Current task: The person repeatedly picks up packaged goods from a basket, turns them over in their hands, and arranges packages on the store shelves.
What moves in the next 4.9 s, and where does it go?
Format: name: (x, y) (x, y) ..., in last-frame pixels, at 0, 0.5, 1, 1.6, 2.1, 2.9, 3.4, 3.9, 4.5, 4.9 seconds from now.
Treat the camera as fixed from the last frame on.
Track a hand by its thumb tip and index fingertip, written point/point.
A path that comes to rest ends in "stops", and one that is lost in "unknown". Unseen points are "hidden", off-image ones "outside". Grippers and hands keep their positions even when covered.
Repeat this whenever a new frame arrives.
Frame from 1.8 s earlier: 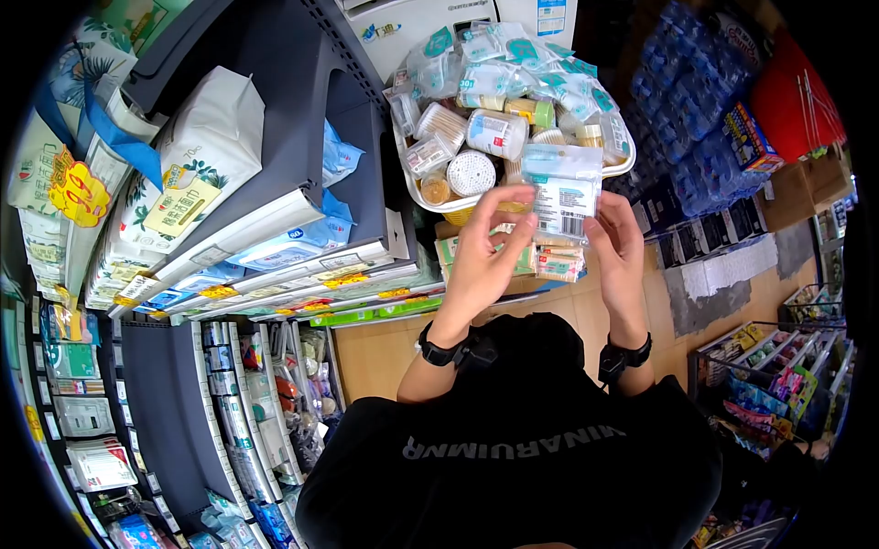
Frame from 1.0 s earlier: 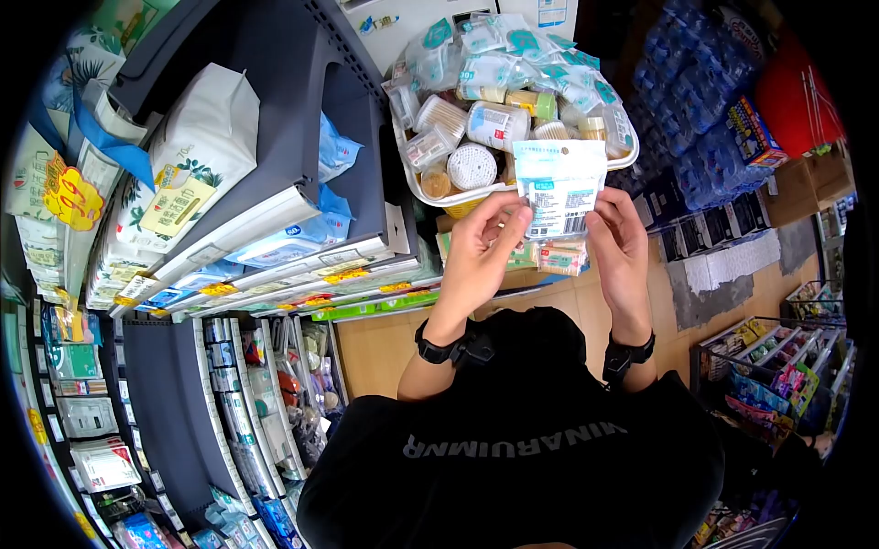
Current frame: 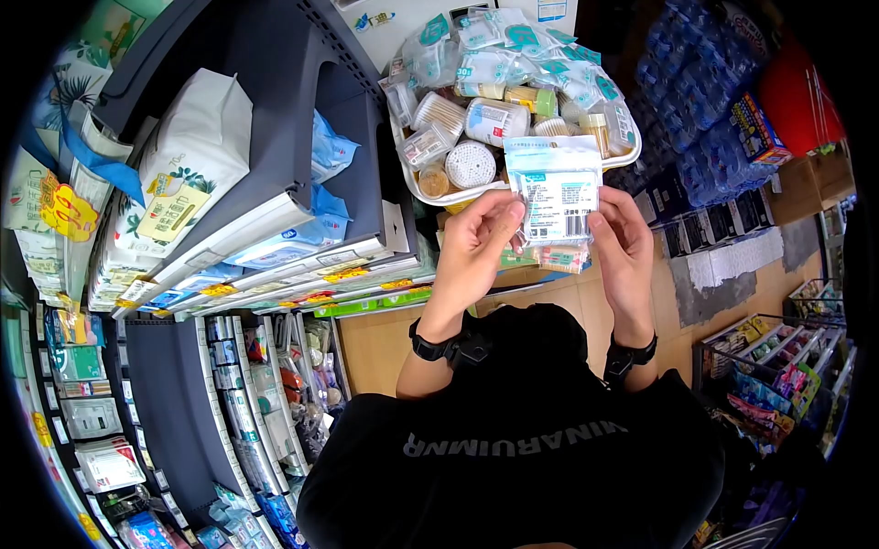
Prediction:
white and teal floss pick packet: (555, 189) (554, 187) (550, 193) (553, 197) (554, 196) (534, 233) (402, 317) (271, 432) (253, 480) (232, 489)
left hand: (520, 209)/(529, 203) (517, 208)/(526, 204) (538, 224)/(539, 210) (544, 232)/(545, 214) (521, 215)/(507, 198) (495, 251)/(498, 249) (367, 352)/(375, 341) (268, 456)/(272, 445) (260, 497)/(262, 490) (242, 504)/(244, 500)
right hand: (593, 216)/(590, 192) (590, 212)/(592, 188) (570, 227)/(579, 192) (561, 235)/(571, 199) (586, 226)/(588, 198) (571, 259)/(571, 230) (451, 335)/(446, 299) (298, 435)/(284, 416) (263, 479)/(254, 468) (232, 481)/(228, 476)

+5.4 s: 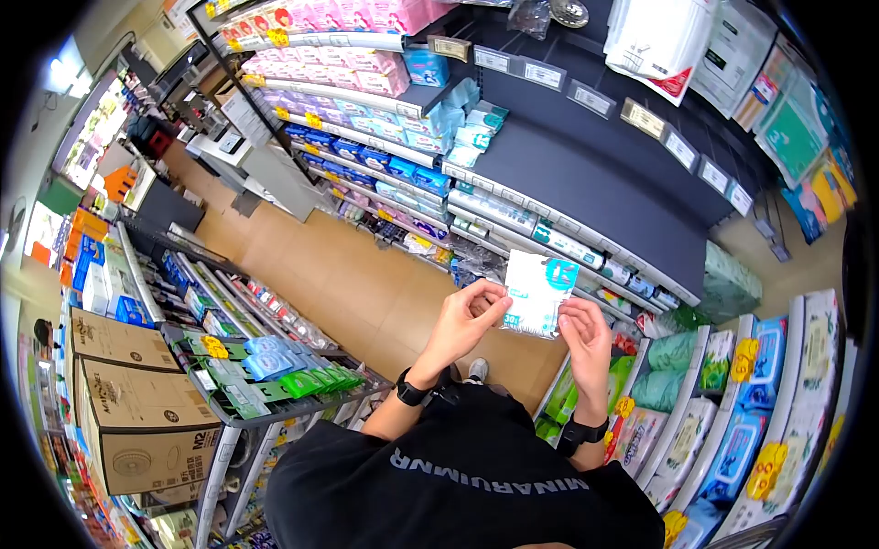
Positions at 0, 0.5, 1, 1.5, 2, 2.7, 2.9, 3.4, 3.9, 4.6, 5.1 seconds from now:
white and teal floss pick packet: (538, 292) (527, 239) (503, 152) (511, 120) (520, 105) hidden hidden hidden hidden hidden hidden
left hand: (509, 302)/(507, 297) (497, 248)/(495, 243) (475, 161)/(476, 150) (472, 142)/(470, 136) (474, 153)/(471, 149) (473, 152)/(470, 150) (473, 149)/(471, 149) (473, 151)/(470, 148) (473, 155)/(469, 152) (481, 135)/(487, 130) (546, 196)/(560, 190)
right hand: (562, 318)/(566, 303) (546, 263)/(550, 252) (518, 169)/(523, 163) (522, 128)/(526, 126) (526, 120)/(529, 117) (508, 125)/(511, 122) (505, 119)/(510, 123) (501, 114)/(499, 120) (501, 118)/(503, 121) (541, 132)/(537, 125) (593, 245)/(598, 232)

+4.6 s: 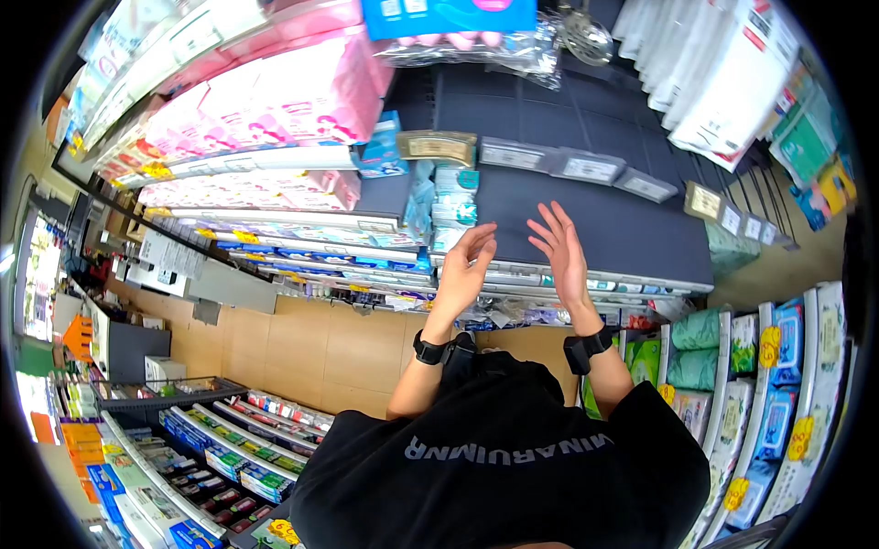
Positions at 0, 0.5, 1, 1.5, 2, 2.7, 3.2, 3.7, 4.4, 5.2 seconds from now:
left hand: (493, 243)/(493, 227) (611, 330)/(620, 311) (658, 448)/(666, 440) (647, 523)/(652, 521) outside outside outside outside unknown
right hand: (571, 224)/(553, 202) (659, 357)/(660, 338) (670, 496)/(682, 483) outside outside outside outside outside unknown

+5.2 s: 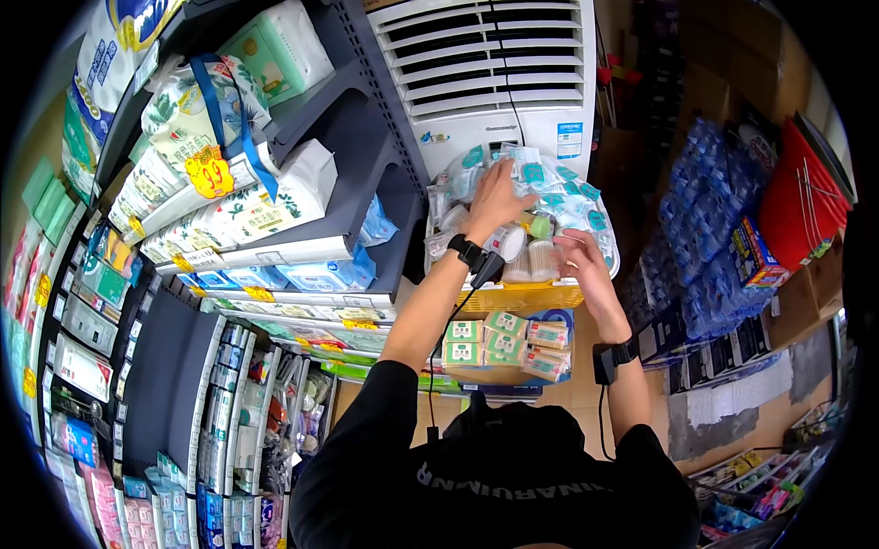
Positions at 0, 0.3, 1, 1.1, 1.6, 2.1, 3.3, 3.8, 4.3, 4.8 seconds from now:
white and teal floss pick packet: (508, 189) (508, 189) (504, 187) (503, 179) (501, 184) (531, 247) (418, 380) (383, 405) (373, 409) (369, 410)
left hand: (535, 199)/(511, 159) (523, 197)/(508, 165) (496, 177)/(496, 163) (489, 172)/(488, 159) (477, 197)/(480, 191) (501, 268)/(507, 257) (366, 386)/(381, 379) (331, 409)/(346, 403) (321, 414)/(334, 406) (322, 412)/(318, 400)
right hand: (570, 250)/(563, 234) (581, 233)/(577, 220) (579, 250)/(573, 239) (579, 254)/(572, 242) (562, 266)/(552, 254) (578, 273)/(563, 262) (409, 404)/(411, 390) (370, 432)/(376, 419) (357, 436)/(363, 426) (358, 436)/(364, 421)

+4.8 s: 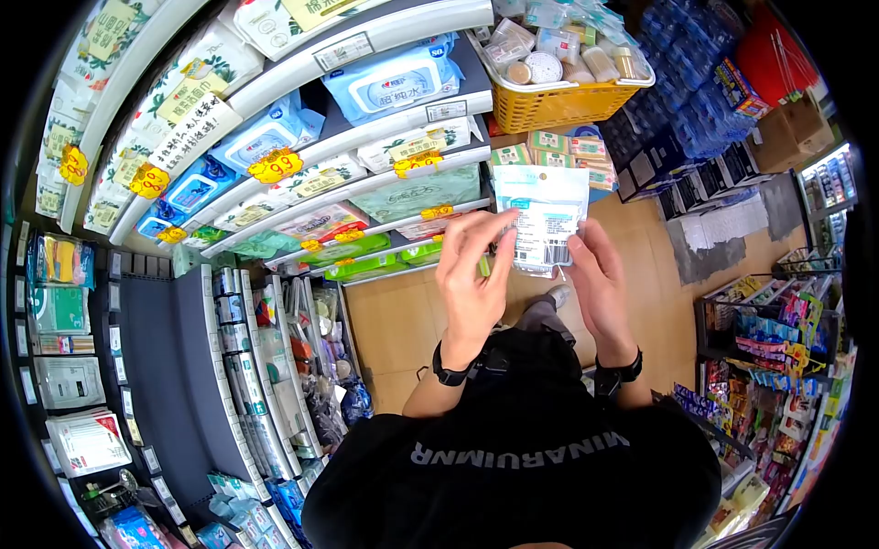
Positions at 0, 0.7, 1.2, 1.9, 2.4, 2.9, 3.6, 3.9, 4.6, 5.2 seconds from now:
white and teal floss pick packet: (541, 218) (549, 195) (555, 204) (547, 206) (537, 211) (548, 201) (557, 198) (558, 201) (561, 218) (565, 215)
left hand: (510, 233)/(505, 212) (562, 234)/(540, 199) (529, 221)/(531, 206) (507, 238)/(518, 222) (504, 238)/(514, 226) (512, 236)/(517, 221) (523, 236)/(521, 217) (523, 238)/(520, 220) (552, 256)/(555, 226) (568, 257)/(554, 221)
right hand: (577, 239)/(564, 221) (581, 237)/(564, 204) (597, 219)/(588, 198) (581, 228)/(576, 208) (573, 228)/(566, 208) (578, 229)/(577, 206) (584, 229)/(584, 208) (588, 232)/(587, 211) (596, 250)/(588, 221) (580, 271)/(576, 224)

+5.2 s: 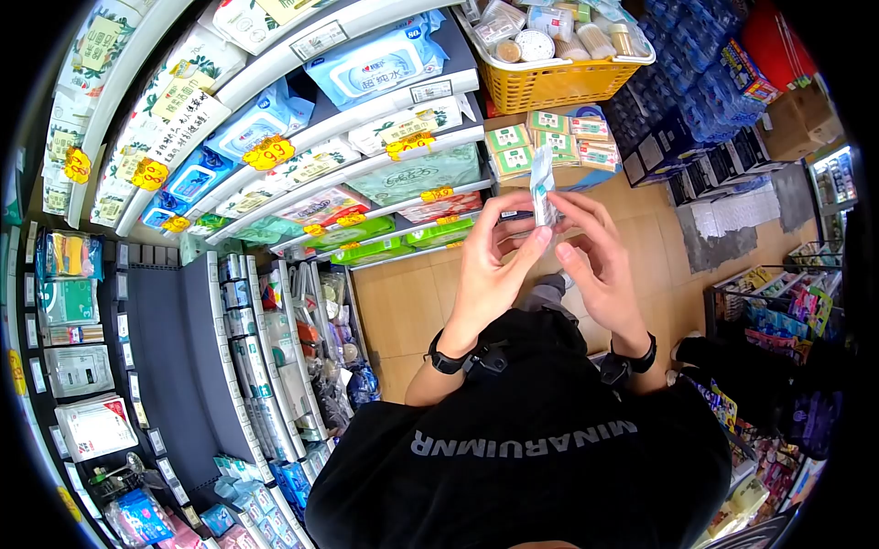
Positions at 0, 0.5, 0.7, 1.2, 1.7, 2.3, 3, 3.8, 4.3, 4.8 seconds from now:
white and teal floss pick packet: (543, 189) (550, 199) (558, 201) (554, 205) (542, 208) (494, 229) (342, 306) (242, 439) (224, 444) (235, 467)
left hand: (546, 234)/(532, 197) (511, 215)/(523, 197) (520, 221)/(524, 203) (514, 225)/(516, 205) (498, 218)/(509, 211) (457, 248)/(460, 228) (329, 332)/(307, 325) (250, 448)/(245, 438) (232, 466)/(234, 451) (246, 483)/(245, 482)
right hand: (559, 248)/(554, 199) (588, 220)/(586, 191) (586, 226)/(582, 203) (581, 230)/(579, 207) (574, 228)/(568, 209) (536, 254)/(526, 223) (387, 290)/(364, 287) (252, 433)/(242, 430) (230, 434)/(226, 431) (235, 455)/(235, 454)

